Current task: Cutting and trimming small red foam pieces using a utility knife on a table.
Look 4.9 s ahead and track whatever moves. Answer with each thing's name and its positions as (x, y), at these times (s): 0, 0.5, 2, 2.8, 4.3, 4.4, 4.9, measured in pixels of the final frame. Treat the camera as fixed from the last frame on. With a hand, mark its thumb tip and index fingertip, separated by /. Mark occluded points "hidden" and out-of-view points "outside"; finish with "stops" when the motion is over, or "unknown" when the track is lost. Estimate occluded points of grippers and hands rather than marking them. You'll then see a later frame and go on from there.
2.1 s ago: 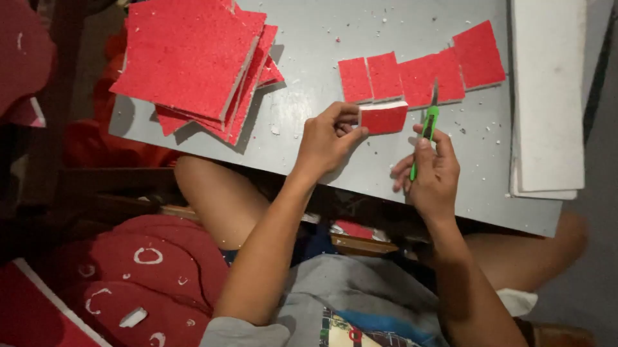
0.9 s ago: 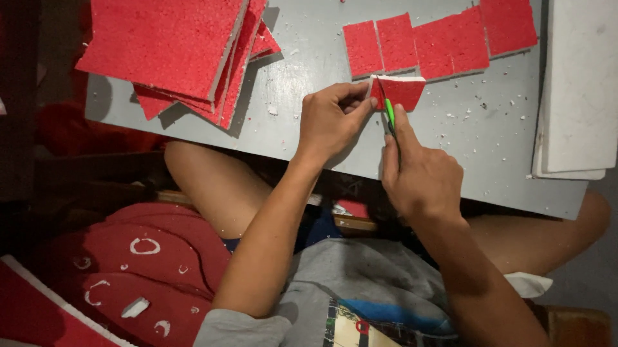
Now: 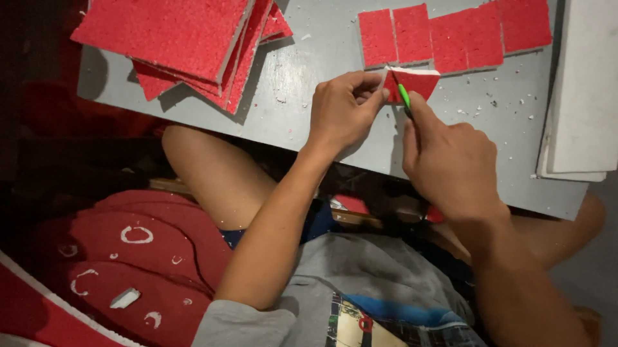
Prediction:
green utility knife: (404, 96) (400, 96) (402, 108) (397, 105) (463, 113) (447, 93) (445, 86)
small red foam rectangle: (378, 38) (378, 38) (378, 38) (378, 38) (378, 38) (378, 38) (373, 10)
left hand: (385, 92)/(381, 83) (386, 92)/(385, 83) (385, 91)/(383, 82) (386, 92)/(383, 85) (382, 206)/(396, 186) (388, 212)/(400, 192) (368, 52)/(376, 28)
right hand: (411, 126)/(408, 98) (409, 124)/(405, 102) (411, 138)/(409, 117) (408, 132)/(405, 105) (439, 119)/(443, 104) (424, 105)/(433, 84) (417, 105)/(436, 80)

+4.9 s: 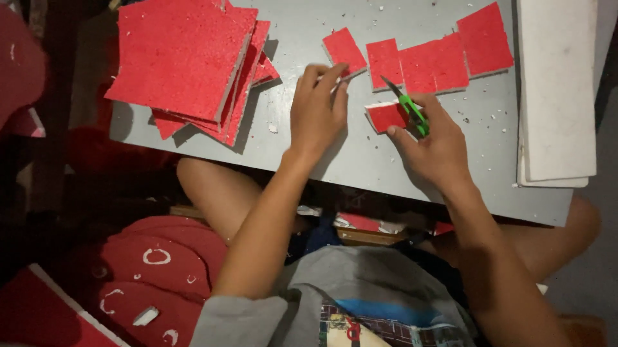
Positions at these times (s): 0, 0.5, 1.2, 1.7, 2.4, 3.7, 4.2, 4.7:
green utility knife: (411, 110) (414, 117) (409, 113) (381, 132) (378, 124) (395, 132) (376, 133) (373, 124)
small tapered red foam piece: (387, 117) (383, 111) stops
left hand: (343, 86)/(348, 66) (370, 114)/(364, 109) (368, 112)/(363, 104) (365, 110)/(360, 103) (365, 113)/(362, 107) (364, 115)/(361, 108) stops
right hand: (389, 128)/(404, 105) (406, 122)/(406, 100) (404, 130)/(407, 107) (382, 147)/(381, 120) (380, 150)/(390, 120) (392, 151)/(392, 123) (378, 151)/(372, 121) (377, 140)/(382, 150)

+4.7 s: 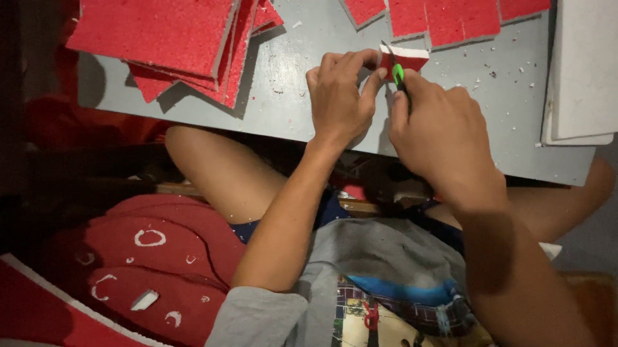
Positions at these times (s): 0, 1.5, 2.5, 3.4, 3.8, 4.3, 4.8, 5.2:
green utility knife: (399, 77) (448, 74) (408, 64) (392, 72) (391, 73) (394, 73) (391, 65) (384, 52)
small tapered red foam piece: (405, 61) (393, 53) (393, 49) stops
left hand: (381, 73)/(380, 64) (376, 63)/(370, 45) (376, 52)/(372, 52) (377, 45)/(371, 57) (378, 44)/(371, 55) (379, 51)/(373, 55) (376, 57)/(371, 55) (376, 59)/(372, 57)
right hand: (404, 96)/(408, 108) (453, 90)/(437, 84) (406, 82)/(417, 43) (393, 93)/(398, 59) (393, 95)/(397, 59) (398, 104)/(403, 67) (392, 88)/(405, 75) (407, 81)/(398, 83)

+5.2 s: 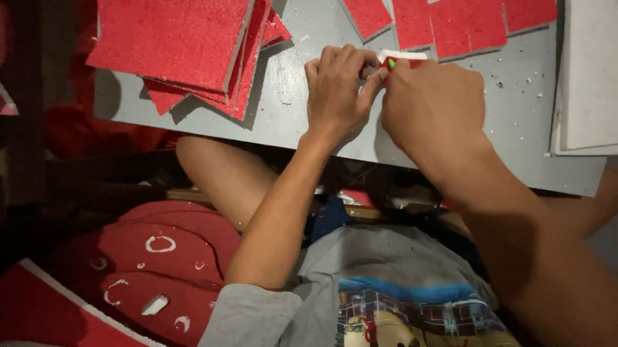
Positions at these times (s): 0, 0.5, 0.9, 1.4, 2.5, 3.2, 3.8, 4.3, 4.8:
green utility knife: (391, 65) (436, 79) (407, 89) (408, 90) (401, 80) (444, 53) (475, 53) (434, 75) (409, 83)
small tapered red foam piece: (404, 61) (401, 68) (404, 66) (405, 66) (404, 67) (402, 71) (396, 101) (398, 52) (399, 54)
left hand: (383, 71)/(379, 69) (384, 71)/(378, 73) (385, 73)/(377, 70) (385, 72)/(378, 70) (384, 75)/(378, 73) (384, 70)/(379, 72) (387, 96)/(377, 79) (382, 57)/(374, 44) (382, 54)/(375, 46)
right hand: (414, 92)/(406, 94) (440, 100)/(423, 70) (413, 107)/(404, 79) (414, 108)/(407, 81) (413, 95)/(413, 112) (420, 63)/(423, 58) (457, 59)/(444, 70) (436, 96)/(433, 65) (410, 104)/(410, 69)

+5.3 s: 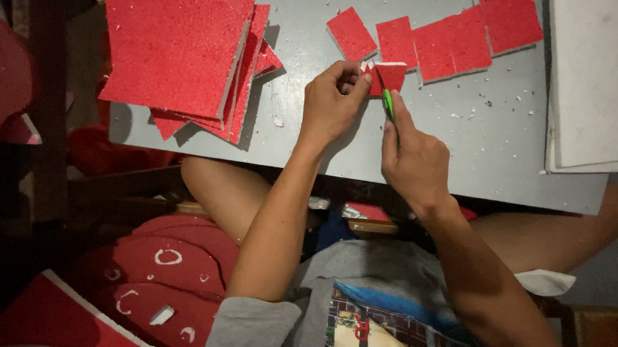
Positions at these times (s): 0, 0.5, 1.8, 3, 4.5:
green utility knife: (389, 104) (386, 103) (385, 100) (406, 116) (387, 108)
left hand: (368, 78)/(366, 77) (373, 71)/(366, 82) (369, 83)/(364, 75) (370, 90)/(364, 79) (370, 94)/(365, 85)
right hand: (391, 129)/(394, 94) (389, 129)/(393, 95) (392, 137)/(396, 98) (411, 146)/(409, 119) (397, 125)/(393, 134)

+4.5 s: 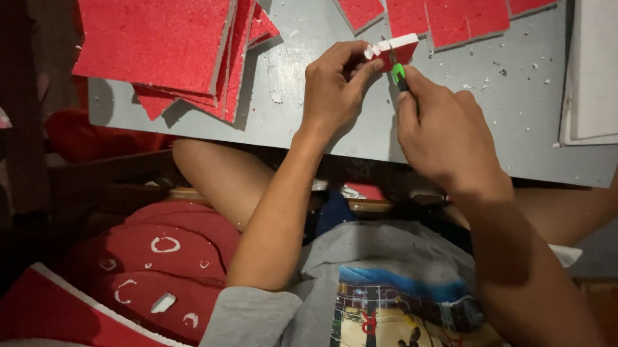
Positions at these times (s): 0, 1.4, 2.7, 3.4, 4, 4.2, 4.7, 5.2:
green utility knife: (400, 77) (418, 45) (399, 64) (393, 68) (388, 69) (389, 70) (387, 71) (396, 71)
small tapered red foam piece: (394, 53) (393, 57) (379, 40) (379, 39) (381, 40) (383, 42) (384, 47) (386, 48)
left hand: (378, 63)/(373, 52) (387, 64)/(384, 53) (369, 37)/(361, 29) (374, 31)/(361, 36) (375, 32)/(363, 40) (375, 36)/(365, 42) (375, 51)/(368, 43) (376, 53)/(371, 47)
right hand: (411, 96)/(405, 107) (395, 62)/(390, 52) (402, 92)/(405, 51) (394, 95)/(398, 54) (393, 101)/(395, 59) (394, 107)/(399, 62) (395, 114)/(401, 68) (407, 98)/(404, 73)

